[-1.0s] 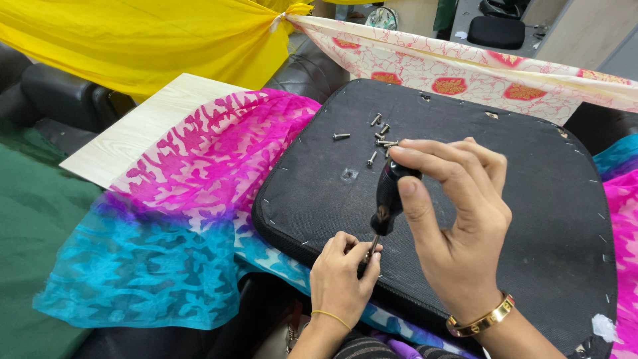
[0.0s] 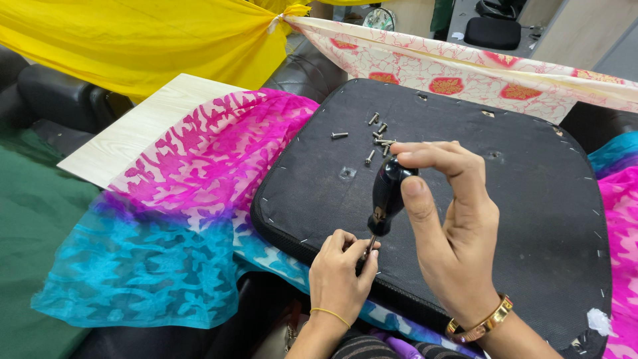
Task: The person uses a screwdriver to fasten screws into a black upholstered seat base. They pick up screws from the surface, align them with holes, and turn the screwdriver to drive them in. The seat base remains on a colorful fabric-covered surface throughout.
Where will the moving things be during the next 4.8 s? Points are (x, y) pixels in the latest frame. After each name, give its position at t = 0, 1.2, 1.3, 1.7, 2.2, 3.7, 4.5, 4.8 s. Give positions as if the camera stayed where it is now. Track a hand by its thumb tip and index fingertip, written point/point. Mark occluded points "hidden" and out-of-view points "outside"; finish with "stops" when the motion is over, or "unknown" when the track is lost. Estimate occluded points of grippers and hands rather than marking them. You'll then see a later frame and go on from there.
left hand: (375, 251)/(373, 244) (378, 253)/(374, 245) (377, 253)/(375, 245) (377, 252)/(374, 244) (380, 249)/(372, 245) (380, 248)/(374, 241) (401, 235)/(380, 205) (402, 228)/(385, 206)
right hand: (406, 186)/(414, 163) (382, 188)/(409, 160) (383, 188)/(416, 160) (412, 185)/(404, 150) (417, 184)/(410, 159) (391, 187)/(407, 154) (379, 194)/(415, 167) (389, 190)/(411, 155)

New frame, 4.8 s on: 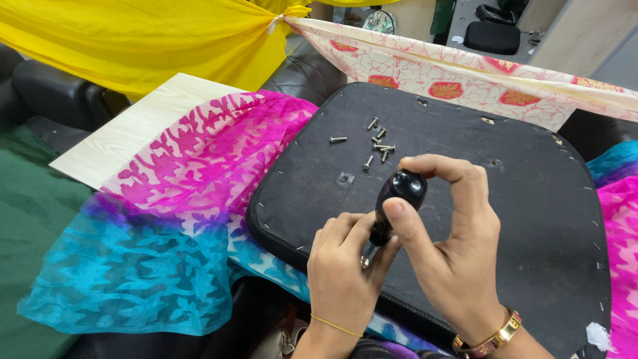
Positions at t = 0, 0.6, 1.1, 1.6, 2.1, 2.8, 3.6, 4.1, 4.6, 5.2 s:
black-handled screwdriver: (389, 209) (386, 212) (388, 201) (391, 205) (399, 220) (391, 218) (399, 215) (393, 216) (385, 215) (387, 213)
left hand: (401, 237)/(384, 214) (400, 232)/(378, 206) (402, 228)/(384, 200) (401, 229)/(382, 196) (408, 238)/(397, 212) (414, 231)/(406, 218) (382, 255)/(384, 249) (381, 257)/(383, 250) stops
right hand: (389, 200)/(412, 165) (371, 211)/(388, 174) (396, 201)/(404, 155) (413, 202)/(410, 163) (388, 215)/(419, 178) (396, 217)/(401, 182) (429, 201)/(417, 162) (401, 201)/(403, 165) (388, 200)/(394, 168) (385, 201)/(403, 173)

